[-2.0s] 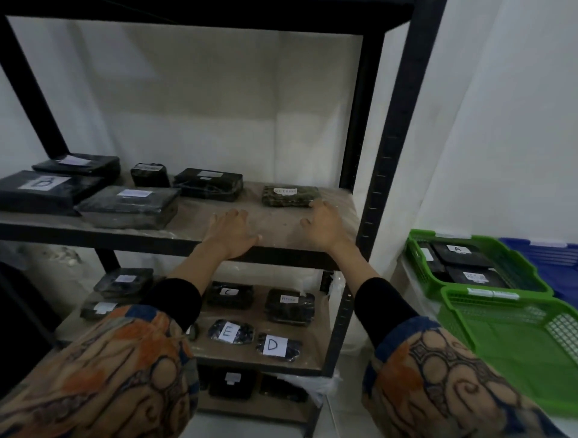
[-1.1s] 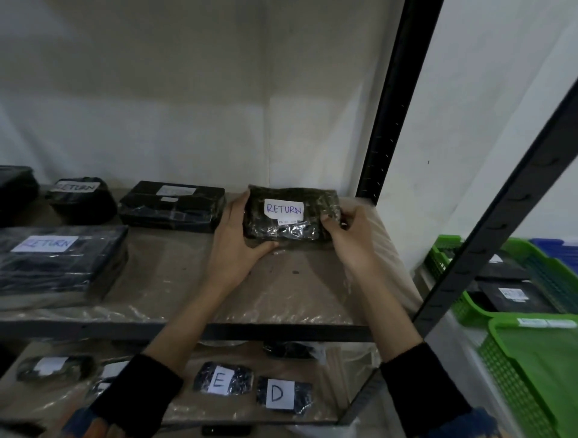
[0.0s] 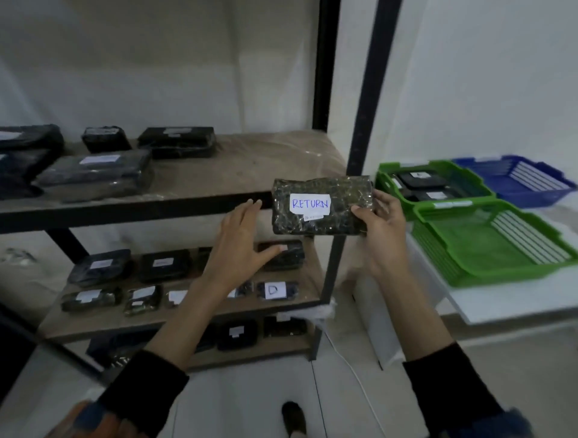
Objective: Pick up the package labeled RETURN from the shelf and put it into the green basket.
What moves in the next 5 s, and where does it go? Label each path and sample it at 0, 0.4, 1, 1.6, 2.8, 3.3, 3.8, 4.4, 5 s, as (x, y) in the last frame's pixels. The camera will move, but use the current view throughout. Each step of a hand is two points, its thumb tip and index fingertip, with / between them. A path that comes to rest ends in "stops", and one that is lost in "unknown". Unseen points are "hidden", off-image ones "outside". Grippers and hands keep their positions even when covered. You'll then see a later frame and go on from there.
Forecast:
flat olive wrapped RETURN package: (322, 206) (427, 256) (528, 245) (453, 233) stops
left hand: (285, 245)/(260, 198) (370, 284)/(355, 234) (472, 268)/(446, 236) (480, 250)/(435, 217) (455, 252)/(428, 229) (441, 305)/(409, 274) (292, 338)/(254, 306) (105, 265)/(72, 229) (130, 137)/(113, 120)
right hand: (352, 208)/(367, 190) (468, 265)/(490, 250) (562, 252)/outside (479, 234)/(478, 217) (475, 237)/(477, 231) (479, 271)/(467, 253) (353, 286)/(343, 263) (195, 230)/(199, 209) (188, 139)/(205, 127)

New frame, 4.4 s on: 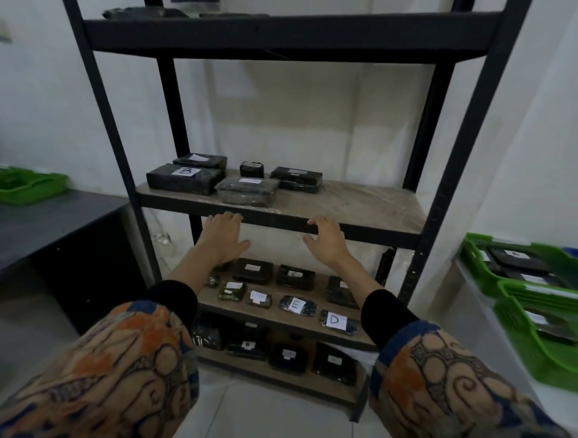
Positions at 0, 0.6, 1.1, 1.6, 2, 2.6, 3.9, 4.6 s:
black rectangular RETURN box: (296, 178) (296, 178) (296, 178) (295, 157) (287, 160) (338, 246) outside (560, 348)
left hand: (250, 239)/(239, 215) (272, 171)/(265, 160) (282, 183)/(275, 176) (282, 172)/(269, 137) (273, 180)/(263, 141) (299, 256)/(303, 225) (547, 341)/(521, 303) outside/(520, 302)
right hand: (304, 234)/(308, 222) (306, 179)/(318, 173) (299, 192)/(319, 175) (307, 178)/(322, 145) (303, 168)/(317, 150) (363, 258)/(375, 244) outside (577, 356)/outside

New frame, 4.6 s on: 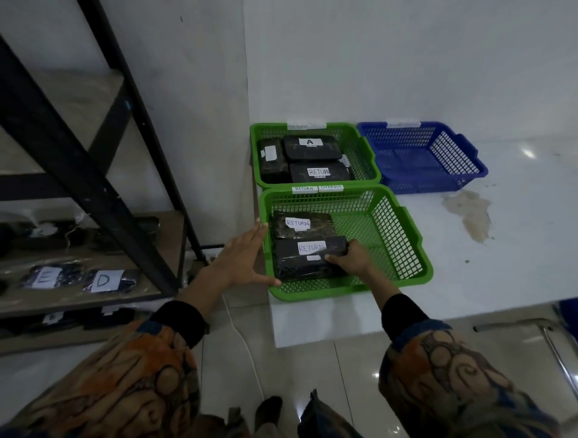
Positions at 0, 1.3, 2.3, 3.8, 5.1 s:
left hand: (287, 289)/(266, 221) outside outside outside outside
right hand: (324, 259)/(338, 254) (87, 368)/(94, 330) outside outside outside

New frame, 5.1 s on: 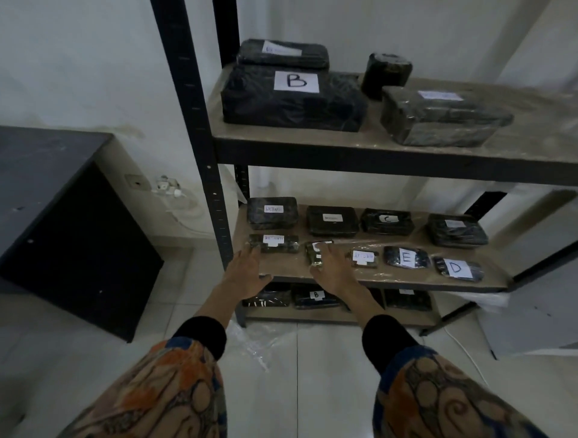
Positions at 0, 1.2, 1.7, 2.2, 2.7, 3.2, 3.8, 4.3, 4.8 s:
long narrow olive RETURN package: (275, 243) (284, 245) (341, 266) outside outside outside outside outside outside
left hand: (273, 274)/(259, 244) (265, 256)/(258, 229) (299, 283)/(289, 245) (553, 388)/(530, 317) outside outside outside outside outside
right hand: (313, 267)/(317, 246) (298, 260)/(298, 238) (367, 290)/(369, 258) outside outside outside outside outside outside

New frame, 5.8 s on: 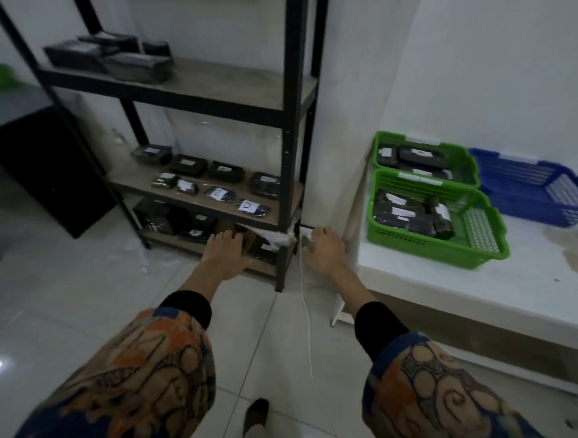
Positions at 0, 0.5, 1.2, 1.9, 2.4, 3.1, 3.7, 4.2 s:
small square olive RETURN package: (164, 180) (164, 180) (164, 180) (164, 180) (163, 180) (141, 169) (144, 177) (221, 225)
left hand: (252, 257)/(239, 232) (145, 236)/(138, 214) (80, 191)/(81, 177) (140, 176)/(140, 169) (156, 184)/(159, 181) (127, 176)/(133, 163) (125, 186)/(142, 164) (191, 224)/(214, 190)
right hand: (307, 245)/(314, 234) (193, 218)/(205, 205) (119, 183)/(130, 178) (155, 177)/(165, 176) (165, 181)/(176, 180) (142, 173)/(153, 171) (144, 180)/(160, 180) (221, 234)/(237, 233)

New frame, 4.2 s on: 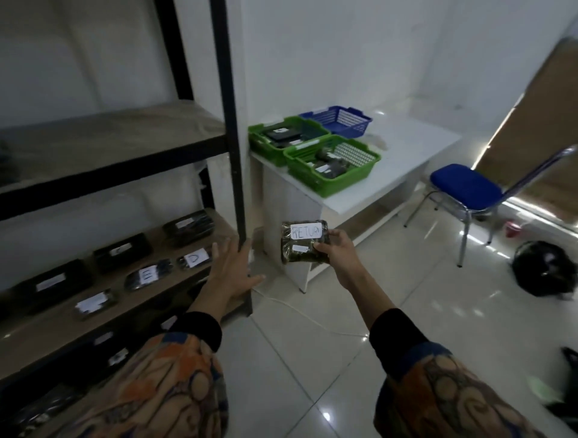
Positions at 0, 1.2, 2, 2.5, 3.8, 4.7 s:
small square olive RETURN package: (304, 241) (377, 145) (344, 117) (318, 126) stops
left hand: (265, 272)/(248, 232) (346, 162)/(332, 146) (336, 134)/(321, 123) (328, 118)/(309, 118) (340, 139)/(326, 134) (327, 234)/(300, 234)
right hand: (314, 246)/(324, 234) (384, 147)/(386, 143) (350, 116)/(349, 114) (323, 126)/(325, 122) (350, 127)/(347, 124) (329, 197)/(317, 191)

